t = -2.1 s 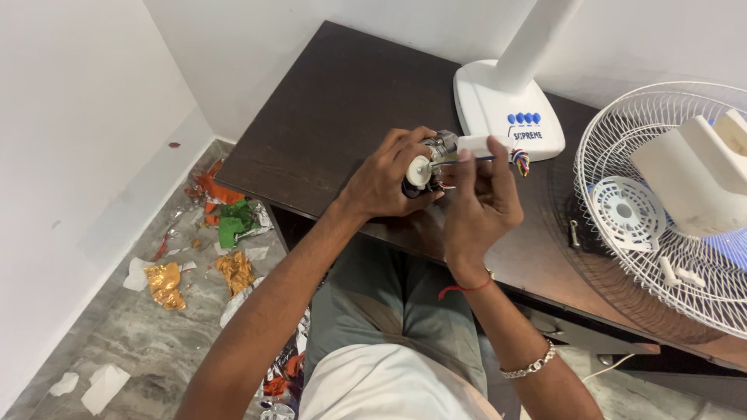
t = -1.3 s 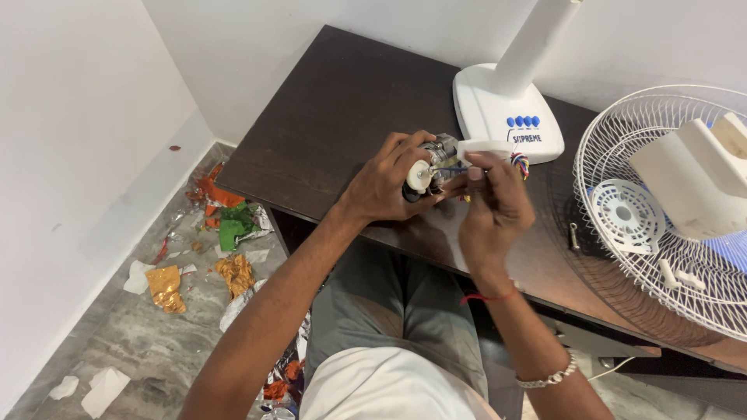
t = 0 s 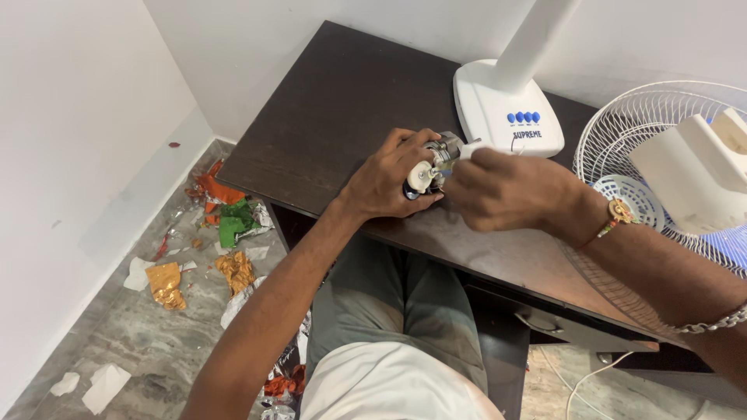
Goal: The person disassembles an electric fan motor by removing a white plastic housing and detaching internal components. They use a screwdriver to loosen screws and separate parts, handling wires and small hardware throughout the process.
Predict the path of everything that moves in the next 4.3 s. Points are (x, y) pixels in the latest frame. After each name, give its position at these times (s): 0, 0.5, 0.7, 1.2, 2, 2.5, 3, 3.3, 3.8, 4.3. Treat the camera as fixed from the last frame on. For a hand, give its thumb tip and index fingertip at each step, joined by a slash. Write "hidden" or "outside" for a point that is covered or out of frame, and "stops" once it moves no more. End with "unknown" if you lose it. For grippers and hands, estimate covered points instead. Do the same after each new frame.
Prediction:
thin blue screwdriver: (445, 174) (456, 179) (456, 186) (458, 177) (461, 174) (458, 172) (449, 170) (455, 164) (453, 171) (458, 175)
right hand: (458, 183)/(485, 184) (467, 186)/(467, 176) (482, 186)/(474, 182) (481, 185)/(470, 176) (482, 175)/(477, 167) (478, 173)/(468, 164) (480, 182)/(483, 178) (464, 170)/(467, 159) (464, 171)/(467, 172) (486, 179)/(481, 174)

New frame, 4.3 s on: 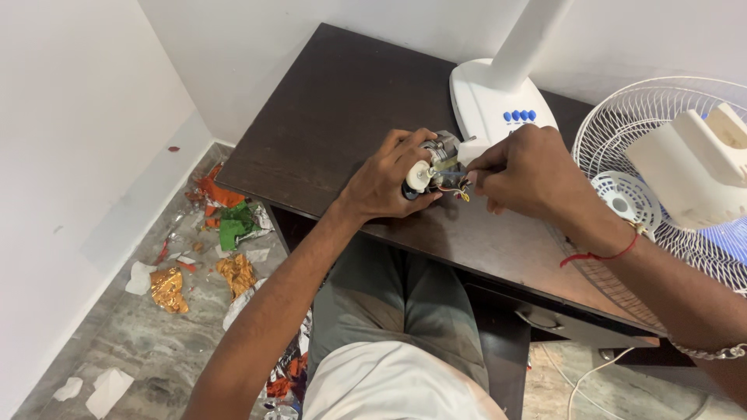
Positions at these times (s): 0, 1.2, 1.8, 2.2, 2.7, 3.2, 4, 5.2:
left hand: (440, 197)/(429, 160) (440, 196)/(427, 138) (441, 197)/(428, 150) (439, 196)/(431, 158) (436, 200)/(430, 159) (434, 199)/(431, 159) (435, 199)/(431, 161) (437, 197)/(424, 160)
right hand: (482, 177)/(477, 172) (470, 177)/(462, 178) (465, 181)/(488, 172) (465, 184)/(464, 177) (469, 184)/(459, 180) (461, 195)/(465, 181) (457, 182)/(452, 170) (467, 189)/(460, 187)

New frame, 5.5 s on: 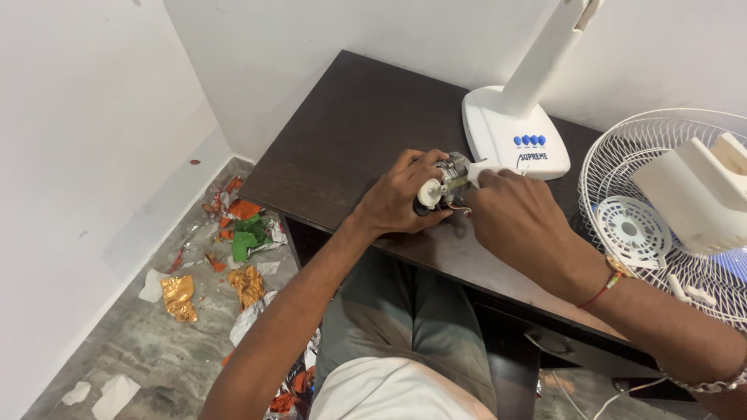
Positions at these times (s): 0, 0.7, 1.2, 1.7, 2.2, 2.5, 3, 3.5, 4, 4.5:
right hand: (481, 209)/(481, 206) (496, 206)/(509, 199) (454, 203)/(487, 200) (463, 197)/(468, 194) (460, 203)/(463, 188) (462, 199)/(474, 188) (468, 200)/(480, 194) (489, 209)/(499, 200) (458, 208)/(465, 215) (457, 207)/(459, 199)

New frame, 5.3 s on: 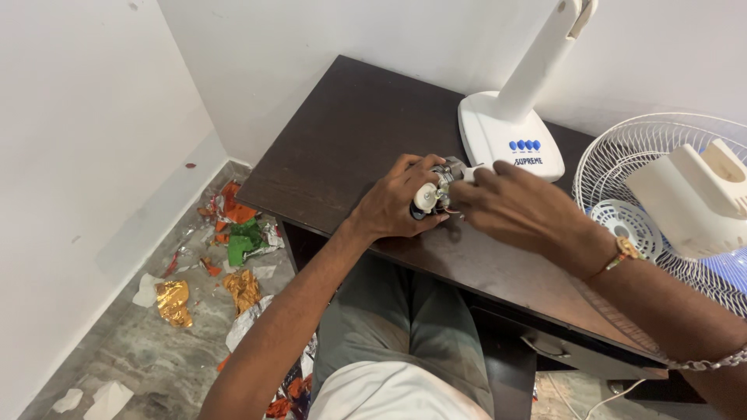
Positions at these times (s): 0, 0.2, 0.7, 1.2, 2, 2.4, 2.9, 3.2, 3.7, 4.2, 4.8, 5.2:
electric fan motor: (437, 188) (438, 188) (435, 188) (435, 188) (435, 190) (436, 189) (436, 189) (424, 187) (415, 186) (421, 192) (424, 194) (429, 190)
thin blue screwdriver: hidden hidden hidden (458, 189) (468, 192) (461, 191) (456, 184) (445, 174) (439, 168) (432, 163) (471, 160) (503, 158)
small metal screw: hidden hidden hidden hidden (431, 183) (431, 183) (431, 183) (431, 183) (431, 183) (423, 177) (416, 173) (410, 157)
left hand: (446, 218)/(438, 183) (446, 219)/(439, 181) (447, 216)/(436, 178) (448, 219)/(437, 180) (448, 220)/(435, 179) (448, 220)/(436, 178) (450, 219)/(437, 174) (445, 209)/(436, 166) (437, 198)/(423, 158) (414, 177)/(417, 167) (420, 177)/(417, 168) (410, 163)/(407, 155)
right hand: (481, 211)/(488, 207) (473, 206)/(458, 193) (455, 189)/(449, 174) (466, 190)/(477, 168) (480, 192)/(484, 172) (481, 188)/(476, 176) (469, 177)/(478, 146) (458, 166)/(451, 150) (426, 158)/(423, 129) (439, 154)/(436, 123) (438, 165)/(426, 149) (495, 165)/(501, 145)

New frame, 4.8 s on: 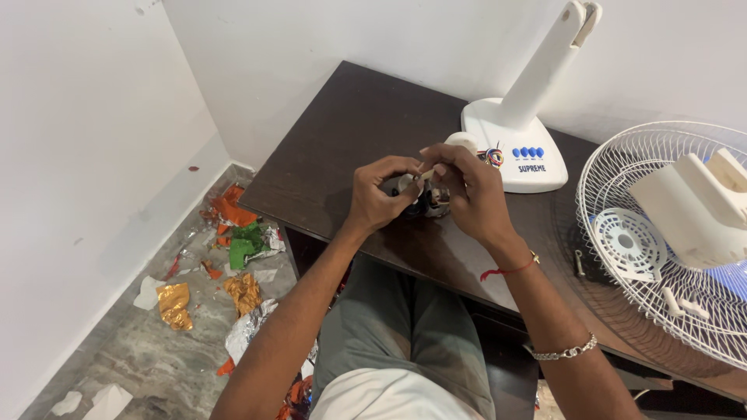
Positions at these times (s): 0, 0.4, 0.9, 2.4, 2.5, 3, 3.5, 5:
thin blue screwdriver: (474, 162) (506, 161) hidden (536, 223) stops
small metal screw: (418, 176) (411, 160) (420, 167) hidden hidden hidden (558, 229) hidden
left hand: (421, 180)/(418, 170) (411, 165)/(408, 157) (421, 176)/(414, 165) (449, 194)/(425, 169) (448, 193)/(424, 169) (450, 197)/(425, 172) (422, 195)/(420, 164) (445, 208)/(423, 152)
right hand: (439, 167)/(427, 152) (496, 168)/(502, 148) (498, 225)/(492, 206) (549, 204)/(554, 198) (563, 213)/(566, 205) (562, 225)/(549, 215) (580, 183)/(585, 174) (466, 177)/(497, 112)

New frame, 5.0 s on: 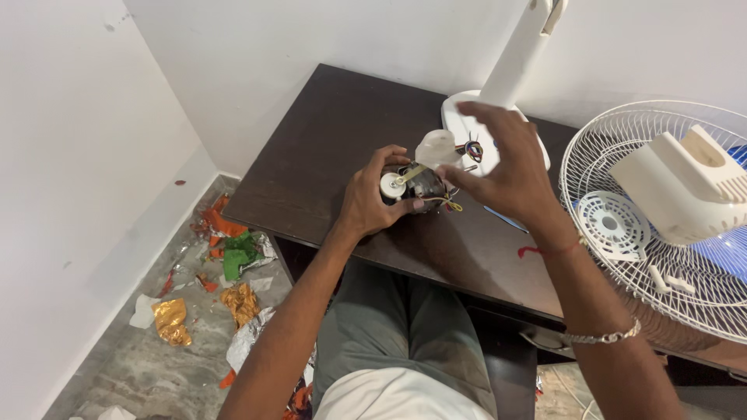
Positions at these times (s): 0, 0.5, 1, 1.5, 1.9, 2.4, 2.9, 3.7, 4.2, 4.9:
electric fan motor: (413, 189) (421, 184) (418, 182) (407, 173) (399, 173) (401, 172) (391, 168) (397, 171) (402, 170) (413, 172)
white plastic motor neck housing: (438, 149) (462, 139) (474, 149) (471, 145) (464, 153) (462, 160) (457, 177) (457, 156) (458, 170) (461, 175)
left hand: (427, 205)/(402, 151) (433, 205)/(403, 138) (423, 210)/(404, 147) (416, 196)/(370, 127) (396, 166)/(372, 133) (396, 171)/(363, 150) (384, 165)/(349, 151) (390, 162)/(366, 143) (384, 161)/(370, 134) (428, 175)/(429, 161)
right hand: (443, 173)/(467, 107) (457, 132)/(479, 127) (473, 137)/(476, 137) (482, 137)/(473, 124) (475, 143)/(463, 139) (475, 145)/(463, 136) (462, 173)/(469, 185) (460, 162)/(467, 138) (463, 178)/(474, 158) (478, 162)/(477, 174)

